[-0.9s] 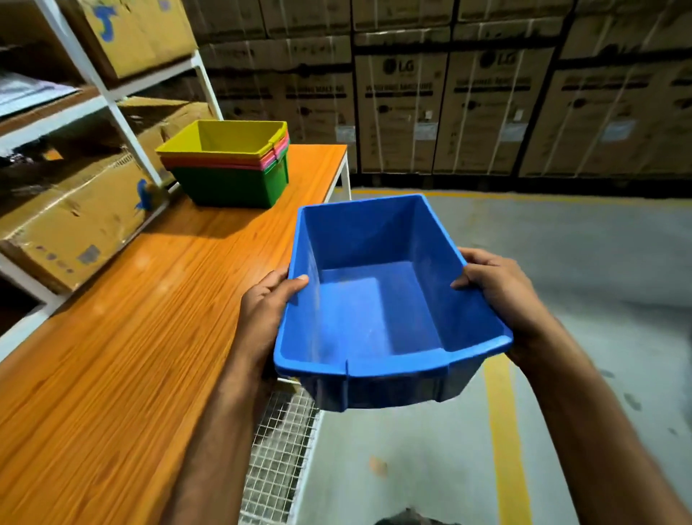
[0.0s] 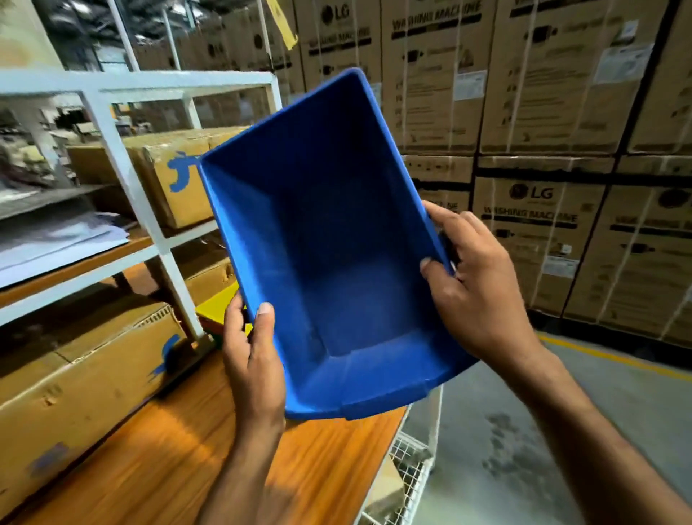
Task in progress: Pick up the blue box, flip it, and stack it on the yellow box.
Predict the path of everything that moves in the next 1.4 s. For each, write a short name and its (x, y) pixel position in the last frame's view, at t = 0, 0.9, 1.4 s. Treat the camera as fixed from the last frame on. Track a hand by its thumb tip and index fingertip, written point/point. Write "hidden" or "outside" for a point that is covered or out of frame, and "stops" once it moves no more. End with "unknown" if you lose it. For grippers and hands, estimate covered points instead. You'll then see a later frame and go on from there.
blue plastic box: (337, 254) (304, 254) (302, 294)
left hand: (263, 306)/(260, 288) (254, 262)/(265, 262) (255, 305)/(238, 307)
right hand: (432, 266)/(422, 202) (337, 233)/(320, 226) (336, 269)/(318, 257)

